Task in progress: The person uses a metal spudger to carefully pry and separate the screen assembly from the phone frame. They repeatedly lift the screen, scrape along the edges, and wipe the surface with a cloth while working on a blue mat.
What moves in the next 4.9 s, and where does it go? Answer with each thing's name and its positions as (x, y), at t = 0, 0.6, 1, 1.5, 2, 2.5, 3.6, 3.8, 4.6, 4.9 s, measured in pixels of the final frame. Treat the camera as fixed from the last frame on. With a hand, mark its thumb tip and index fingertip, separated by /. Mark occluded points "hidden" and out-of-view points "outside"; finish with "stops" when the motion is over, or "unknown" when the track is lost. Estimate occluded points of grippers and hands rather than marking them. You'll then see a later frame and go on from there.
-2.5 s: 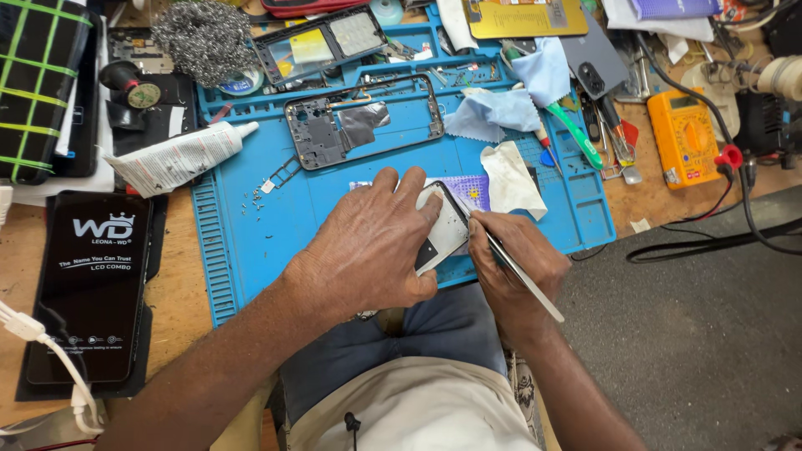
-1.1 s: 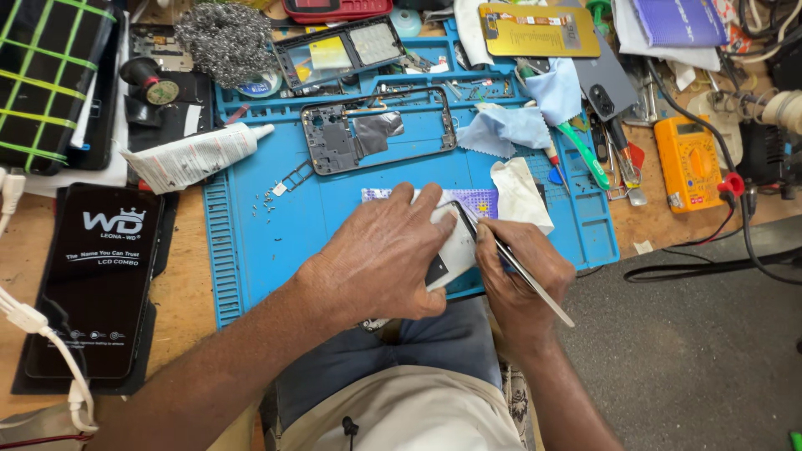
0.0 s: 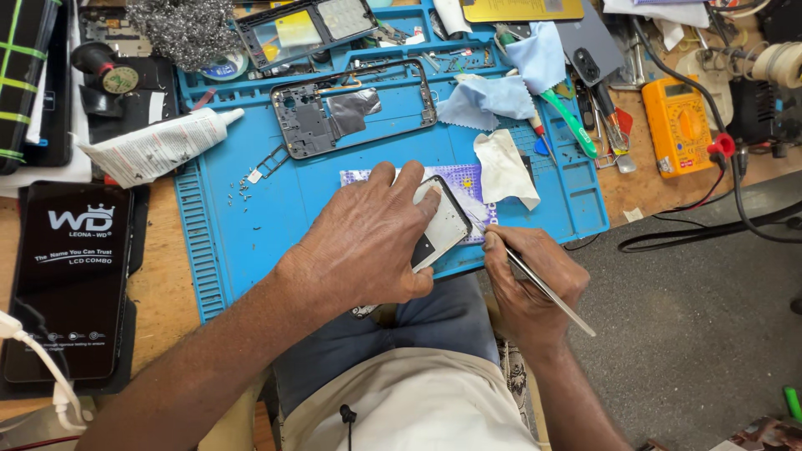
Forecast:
long metal tweezers: (536, 281) (520, 275) (518, 278) (520, 277) (515, 272) (501, 255) (534, 287) (538, 294) (534, 294) (524, 287)
left hand: (415, 273)/(415, 201) (418, 275)/(414, 207) (418, 275)/(409, 207) (419, 277)/(408, 210) (419, 275)/(408, 210) (417, 279)/(409, 215) (420, 279)/(409, 214) (416, 282)/(406, 215) (420, 281)/(413, 206) (422, 280)/(412, 207)
right hand: (486, 234)/(490, 224) (478, 235)/(484, 222) (477, 232)/(483, 219) (477, 230)/(482, 220) (474, 225)/(480, 214) (464, 220)/(469, 206) (488, 242)/(494, 232) (493, 249)/(498, 240) (490, 248)/(498, 236) (487, 242)/(493, 231)

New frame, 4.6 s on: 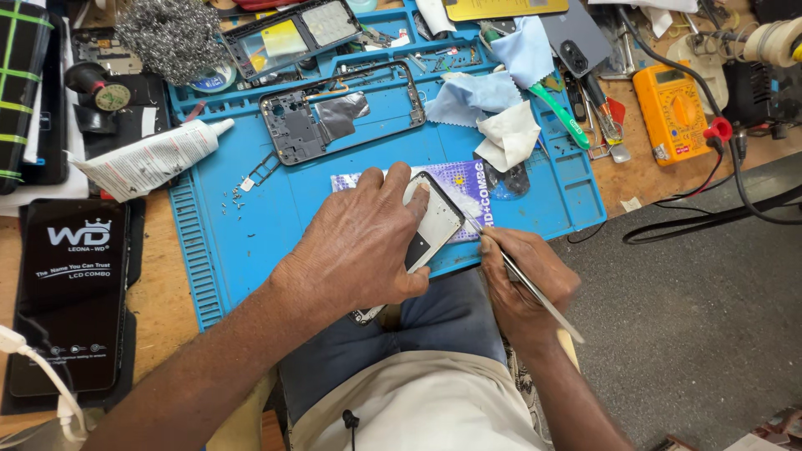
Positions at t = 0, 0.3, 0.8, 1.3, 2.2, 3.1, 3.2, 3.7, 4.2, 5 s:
silver phone frame with black panel: (412, 243) (413, 242) (411, 243) (409, 244) (401, 222) (403, 227) stops
long metal tweezers: (528, 283) (517, 276) (514, 265) (510, 256) (575, 119) (546, 147) stops
white wiping cloth: (509, 137) (509, 137) (509, 137) (509, 137) (509, 137) (430, 167) (422, 160) (452, 199) (469, 200) (448, 206)
left hand: (413, 276)/(403, 201) (415, 275)/(402, 203) (412, 275)/(399, 209) (411, 277)/(398, 210) (401, 257)/(416, 180) (404, 256)/(411, 182) (405, 257)/(411, 185) (399, 261)/(407, 189) (399, 259)/(403, 187) (402, 260)/(410, 184)
right hand: (482, 240)/(489, 227) (479, 234)/(484, 222) (472, 230)/(477, 217) (468, 224)/(472, 213) (553, 145)/(581, 165) (434, 167)/(443, 166) (430, 166)/(441, 164) (469, 202)/(475, 195) (483, 196)/(482, 185) (449, 194)/(460, 191)

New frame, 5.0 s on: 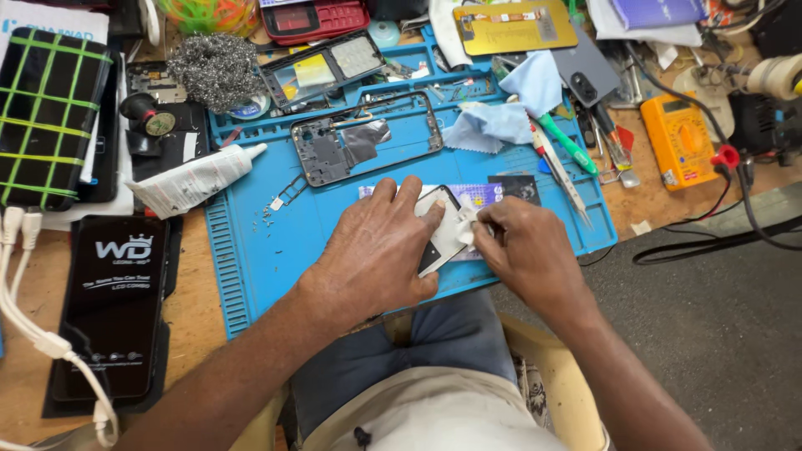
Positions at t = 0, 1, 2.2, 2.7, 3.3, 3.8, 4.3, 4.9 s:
silver phone frame with black panel: (425, 249) (422, 247) (426, 257) (429, 264) (427, 264) (428, 263) (424, 256) (443, 233)
white wiping cloth: (466, 227) (478, 250) (463, 214) (522, 214) (456, 220) (502, 205) (524, 162) (524, 162)
left hand: (424, 278)/(433, 208) (429, 281)/(439, 207) (433, 288)/(441, 212) (440, 298)/(432, 225) (440, 298)/(429, 227) (442, 300)/(430, 222) (448, 242)/(445, 177) (423, 275)/(371, 207)
right hand: (467, 217)/(477, 213) (489, 250)/(498, 243) (499, 218)/(494, 204) (547, 232)/(549, 222) (477, 234)/(490, 232) (512, 223)/(514, 225) (571, 227)/(586, 180) (491, 292)/(504, 197)

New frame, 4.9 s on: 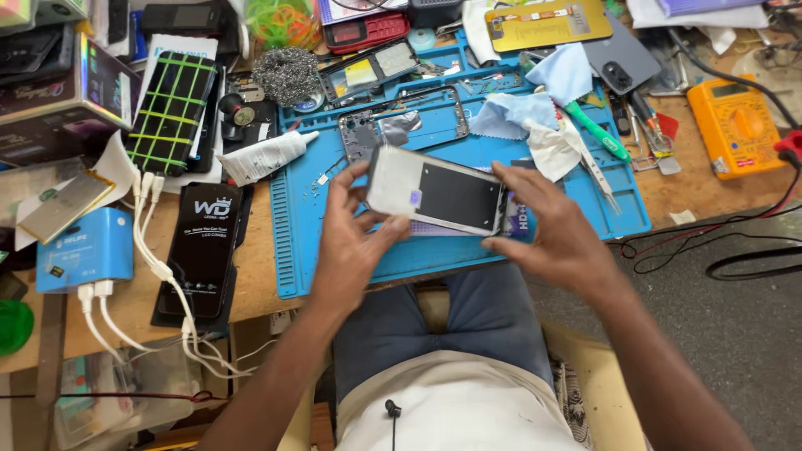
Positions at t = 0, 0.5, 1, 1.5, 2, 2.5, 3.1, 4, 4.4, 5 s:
long metal tweezers: (589, 160) (585, 157) (658, 202) (577, 267) (599, 202) (581, 199) (583, 186) (578, 181) stops
left hand: (409, 218)/(373, 164) (383, 238)/(371, 196) (430, 279)/(429, 260) (495, 297)/(490, 292) (474, 232)/(472, 155) (471, 225)/(467, 155) (473, 228)/(466, 159) (476, 228)/(471, 157) stops
right hand: (483, 249)/(494, 161) (593, 190)/(608, 159) (658, 232)/(675, 176) (520, 305)/(529, 270) (542, 182)/(542, 166) (528, 176)/(525, 163) stops

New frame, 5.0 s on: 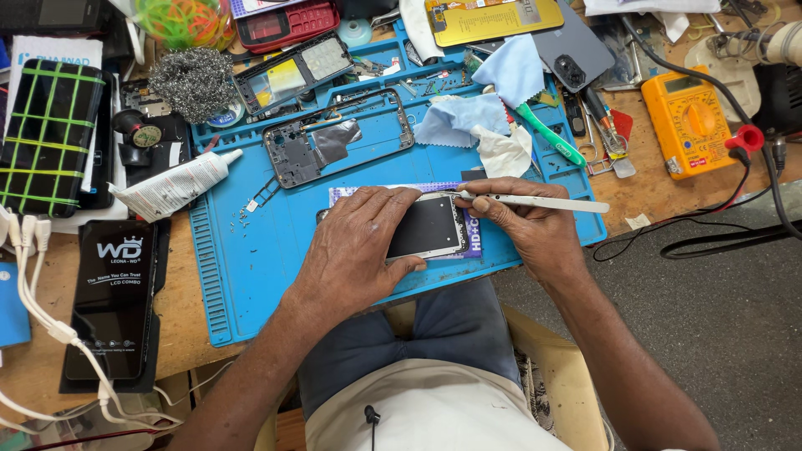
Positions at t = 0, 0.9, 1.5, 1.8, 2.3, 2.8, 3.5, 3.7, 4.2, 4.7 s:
long metal tweezers: (529, 200) (526, 201) (512, 217) (543, 209) (485, 230) (475, 224) (461, 224) stops
left hand: (423, 271)/(414, 192) (423, 268)/(411, 188) (425, 267)/(414, 187) (420, 235)/(427, 187) (433, 206)/(446, 191) (427, 202)/(434, 188) (393, 202)/(410, 188) (384, 195)/(400, 186) (331, 169)/(337, 172) (187, 149)/(194, 153)
right hand: (478, 202)/(469, 186) (473, 205)/(467, 186) (467, 218)/(460, 200) (499, 195)/(495, 175) (459, 215)/(459, 182) (452, 216)/(444, 188) (454, 231)/(429, 196) (451, 234)/(426, 197) (458, 229)/(424, 195) (463, 224)/(427, 191)

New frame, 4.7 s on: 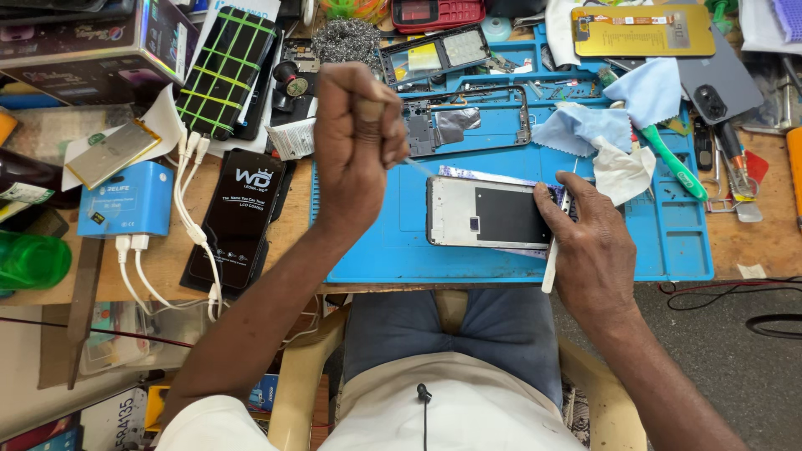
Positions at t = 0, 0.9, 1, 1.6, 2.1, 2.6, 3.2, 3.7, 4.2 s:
long metal tweezers: (559, 225) (486, 370) (480, 377) (485, 394) (603, 419) (630, 413) (631, 402) (640, 419) (649, 382)
thin adhesive strip: (420, 168) (430, 340) (436, 330) (440, 333) hidden hidden hidden hidden hidden
left hand: (372, 92)/(377, 97) (375, 284)/(377, 286) (381, 285)/(381, 287) (428, 343)/(433, 323) (428, 337)/(432, 327) (453, 311)/(454, 314) (463, 299)/(461, 309) (490, 239)/(483, 234) (527, 366)/(532, 348)
right hand: (565, 226)/(538, 186) (438, 362)/(459, 326) (430, 349)/(449, 338) (457, 372)/(444, 347) (557, 401)/(573, 373) (599, 372)/(608, 356) (604, 366)/(611, 349) (610, 375)/(616, 363) (610, 330)/(628, 317)

